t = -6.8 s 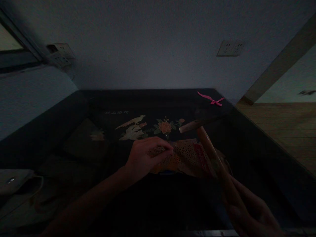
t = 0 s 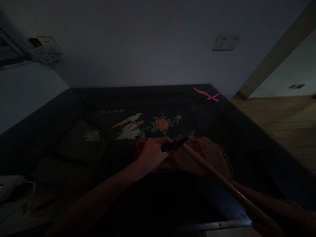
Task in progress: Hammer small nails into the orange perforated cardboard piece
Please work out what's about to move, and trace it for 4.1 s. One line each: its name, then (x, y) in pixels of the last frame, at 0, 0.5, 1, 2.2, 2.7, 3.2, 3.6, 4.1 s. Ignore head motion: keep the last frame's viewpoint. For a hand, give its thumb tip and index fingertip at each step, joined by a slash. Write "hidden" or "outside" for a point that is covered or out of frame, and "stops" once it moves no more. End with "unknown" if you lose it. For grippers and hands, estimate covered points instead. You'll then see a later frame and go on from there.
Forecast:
wooden-handled hammer: hidden hidden (225, 193) (227, 199) (231, 187) (213, 174) (206, 169) (198, 153)
orange perforated cardboard piece with blue box base: (184, 157) (184, 157) (184, 157) (184, 157) (184, 157) (189, 155) (204, 137) (212, 121)
left hand: (171, 150)/(175, 148) (167, 155)/(169, 141) (161, 153)/(162, 144) (163, 157)/(162, 146) (162, 177)/(163, 139) (166, 173)/(166, 140) (186, 151)/(184, 126) (198, 133)/(194, 114)

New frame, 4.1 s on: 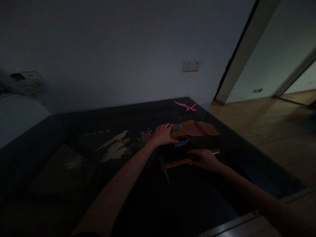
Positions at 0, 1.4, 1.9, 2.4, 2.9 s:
wooden-handled hammer: (182, 162) (180, 156) (183, 154) (181, 155) (177, 158)
left hand: (178, 143)/(173, 125) (176, 139)/(171, 123) (145, 152)/(149, 153) (147, 179)/(151, 180) (146, 182)/(150, 183)
right hand: (189, 162)/(186, 156) (188, 155)/(187, 152) (190, 153)/(189, 150) (188, 154)/(188, 151) (185, 155)/(184, 151)

